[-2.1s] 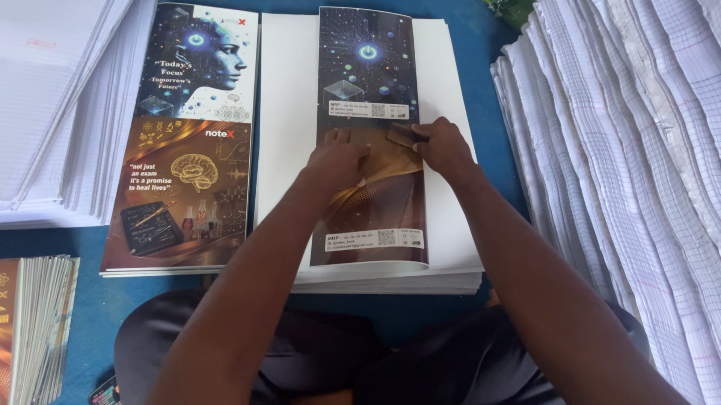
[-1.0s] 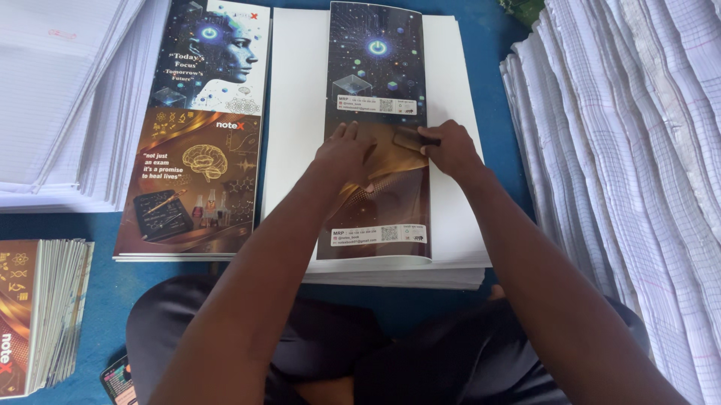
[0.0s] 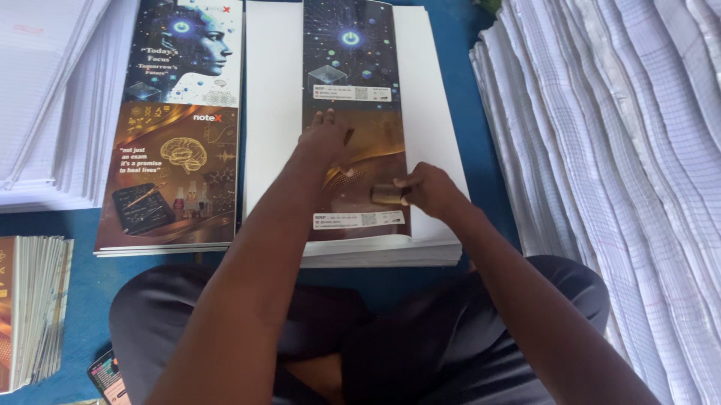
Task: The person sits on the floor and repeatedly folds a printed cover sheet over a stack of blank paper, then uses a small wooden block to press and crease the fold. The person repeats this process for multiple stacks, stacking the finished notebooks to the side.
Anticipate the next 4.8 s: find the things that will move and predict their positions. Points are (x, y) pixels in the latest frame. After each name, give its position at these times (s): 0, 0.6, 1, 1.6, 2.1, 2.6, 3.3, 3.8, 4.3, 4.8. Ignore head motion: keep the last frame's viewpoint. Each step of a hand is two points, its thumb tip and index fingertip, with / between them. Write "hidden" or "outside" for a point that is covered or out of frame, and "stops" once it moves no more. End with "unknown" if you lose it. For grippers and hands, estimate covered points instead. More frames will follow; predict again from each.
small dark wooden block: (389, 195) (394, 241) (403, 243) (475, 165) stops
printed notebook cover sheet: (355, 115) (350, 114) (354, 114) (352, 112) (352, 112) (350, 114) (346, 116) (333, 103) (278, 118) (205, 80)
left hand: (347, 177)/(346, 122) (343, 176)/(345, 120) (345, 177)/(347, 121) (344, 176)/(349, 122) (344, 176)/(349, 122) (345, 167)/(344, 139) (412, 181)/(373, 127) (376, 144)/(353, 112) (283, 106)/(273, 69) (165, 108)/(140, 81)
right hand: (404, 204)/(397, 185) (408, 239)/(393, 226) (414, 245)/(402, 230) (477, 164)/(482, 148) (475, 147)/(483, 140) (404, 160)/(409, 150) (423, 133)/(396, 153) (409, 138)/(388, 156) (400, 142)/(387, 160) (391, 152)/(386, 163)

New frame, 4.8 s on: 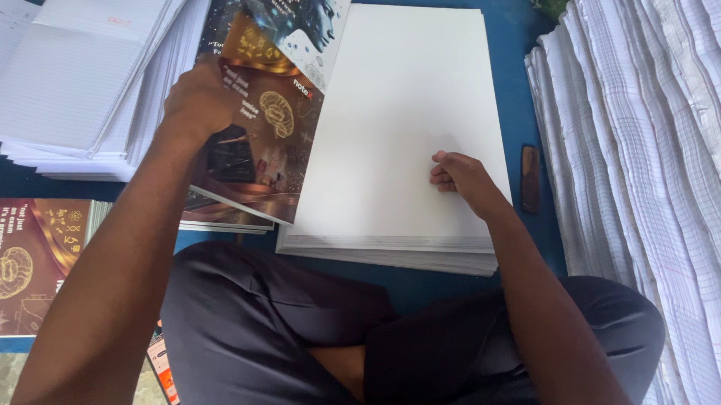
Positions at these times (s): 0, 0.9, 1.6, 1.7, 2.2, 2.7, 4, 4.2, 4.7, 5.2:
printed notebook cover sheet: (270, 73) (234, 97) (244, 103) stops
printed notebook cover sheet: (392, 120) (392, 120) (392, 120) (399, 118) (406, 115) (411, 111) (463, 126) (464, 122) (449, 121) (450, 122)
left hand: (232, 96)/(214, 71) (181, 149)/(168, 130) (294, 149)/(283, 138) (304, 156)/(289, 141) (313, 167)/(300, 149) (308, 155)/(295, 150) (352, 171)/(347, 163) (355, 169)/(348, 160) (362, 165)/(353, 166) (360, 163)/(364, 151)
right hand: (441, 153)/(433, 165) (434, 166)/(432, 162) (481, 159)/(501, 146) (490, 165)/(529, 148) (495, 165)/(522, 165) (509, 159)/(515, 156) (581, 122)/(560, 150) (586, 116)/(550, 118) (537, 103)/(524, 85) (451, 132)/(452, 98)

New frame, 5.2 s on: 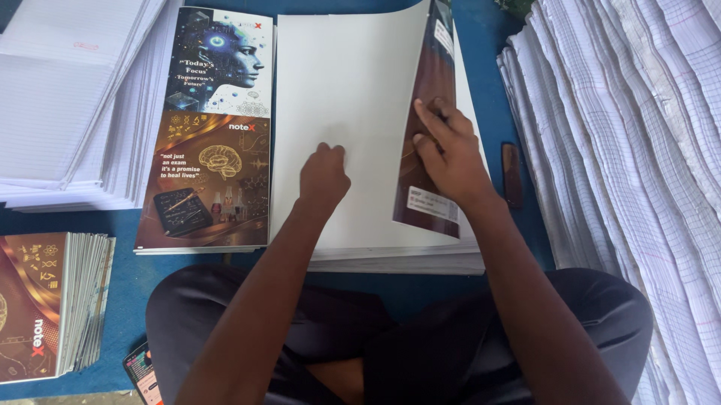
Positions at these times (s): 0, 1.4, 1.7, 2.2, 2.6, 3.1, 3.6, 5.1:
printed notebook cover sheet: (422, 126) (382, 104) (382, 101) (383, 106) (383, 111) (380, 115) stops
left hand: (337, 173)/(341, 160) (345, 142)/(343, 157) (345, 141)/(343, 155) (345, 143)/(343, 157) (347, 146)/(336, 153) (344, 153)/(327, 154) (339, 152)/(327, 150) (334, 146)/(329, 142)
right hand: (420, 139)/(419, 105) (372, 151)/(370, 125) (383, 122)/(395, 85) (398, 123)/(414, 89) (394, 128)/(412, 93) (387, 135)/(404, 100) (383, 139)/(399, 101) (394, 113)/(399, 82)

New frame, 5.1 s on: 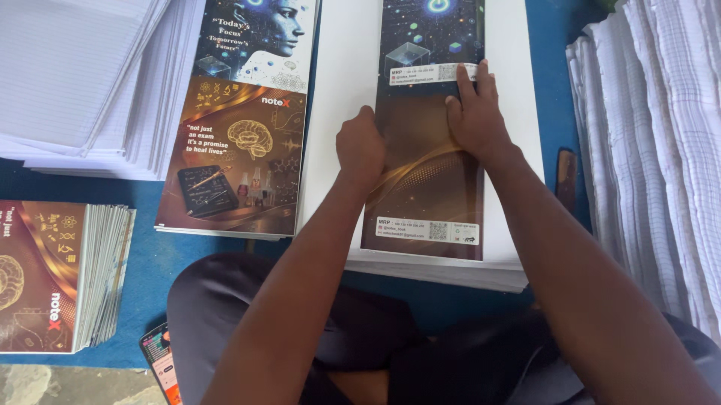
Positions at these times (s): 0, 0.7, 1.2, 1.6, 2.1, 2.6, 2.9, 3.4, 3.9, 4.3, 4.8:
small dark wooden block: (567, 180) (567, 180) (567, 180) (567, 180) (567, 180) (563, 172) (566, 163) (575, 129) (483, 131) (473, 136) (474, 102)
left hand: (378, 130)/(372, 125) (406, 141)/(396, 117) (411, 147)/(404, 103) (409, 151)/(407, 90) (410, 153)/(410, 93) (405, 155)/(405, 95) (406, 154)/(406, 95) (407, 154)/(406, 94) (406, 154)/(406, 93) (404, 152)/(405, 88) (405, 155)/(414, 89)
right hand: (450, 99)/(462, 63) (445, 106)/(457, 76) (421, 124)/(455, 83) (424, 124)/(453, 87) (541, 133)/(551, 121) (557, 162)/(574, 176) (562, 175)/(576, 173) (572, 145)/(584, 113) (484, 149)/(480, 113) (477, 151)/(469, 121) (480, 118)/(472, 89)

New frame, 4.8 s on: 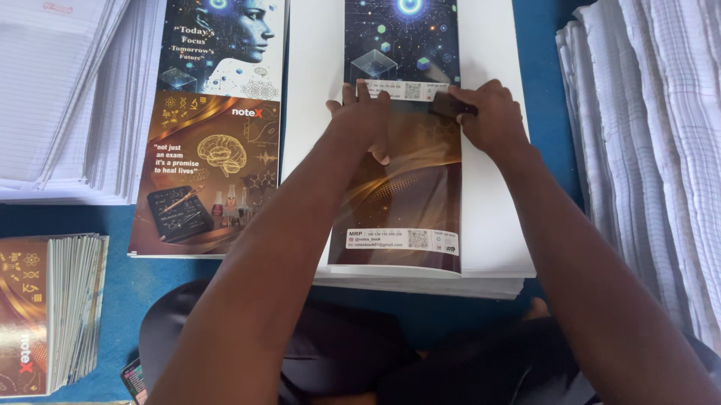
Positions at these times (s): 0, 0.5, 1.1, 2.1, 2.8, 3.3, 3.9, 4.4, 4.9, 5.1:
small dark wooden block: (451, 106) (442, 70) (449, 21) outside outside (458, 53) (463, 109) (465, 126) (464, 133) (459, 136)
left hand: (383, 164)/(389, 91) (382, 165)/(402, 100) (383, 166)/(404, 101) (384, 165)/(402, 100) (384, 163)/(404, 99) (387, 165)/(408, 98) (389, 163)/(401, 103) (389, 163)/(402, 112) (382, 180)/(399, 119) (379, 182)/(402, 109)
right hand: (462, 118)/(452, 88) (460, 91)/(452, 60) (458, 60)/(462, 30) outside (466, 36)/(465, 7) (463, 78)/(461, 47) (463, 117)/(454, 86) (459, 128)/(455, 98) (457, 133)/(452, 104) (457, 134)/(451, 106)

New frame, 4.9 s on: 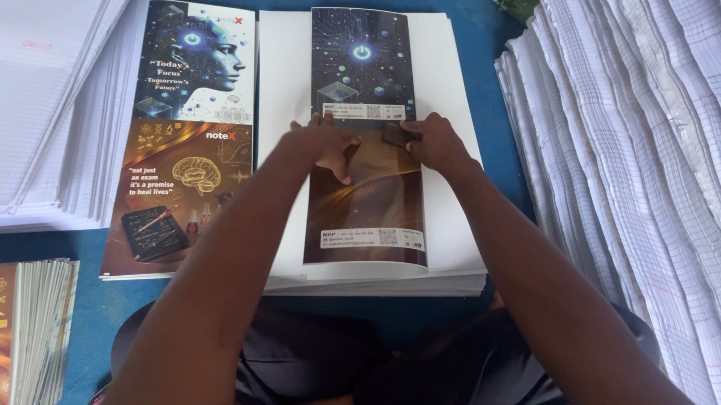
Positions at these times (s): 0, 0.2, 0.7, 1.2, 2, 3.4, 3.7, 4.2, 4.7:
small dark wooden block: (399, 135) (396, 137) (404, 162) (404, 191) (409, 239) (511, 171) (509, 172) (505, 188) (500, 206)
left hand: (346, 188)/(359, 136) (343, 192)/(360, 127) (341, 192)/(359, 129) (339, 192)/(359, 127) (340, 190)/(360, 126) (340, 188)/(357, 125) (341, 189)/(357, 125) (339, 189)/(350, 130) (380, 181)/(361, 159)
right hand: (409, 147)/(404, 122) (409, 148)/(402, 124) (415, 171)/(406, 147) (420, 199)/(406, 177) (426, 245)/(406, 227) (519, 181)/(520, 156) (518, 178)/(519, 160) (434, 174)/(441, 164) (412, 183)/(410, 176)

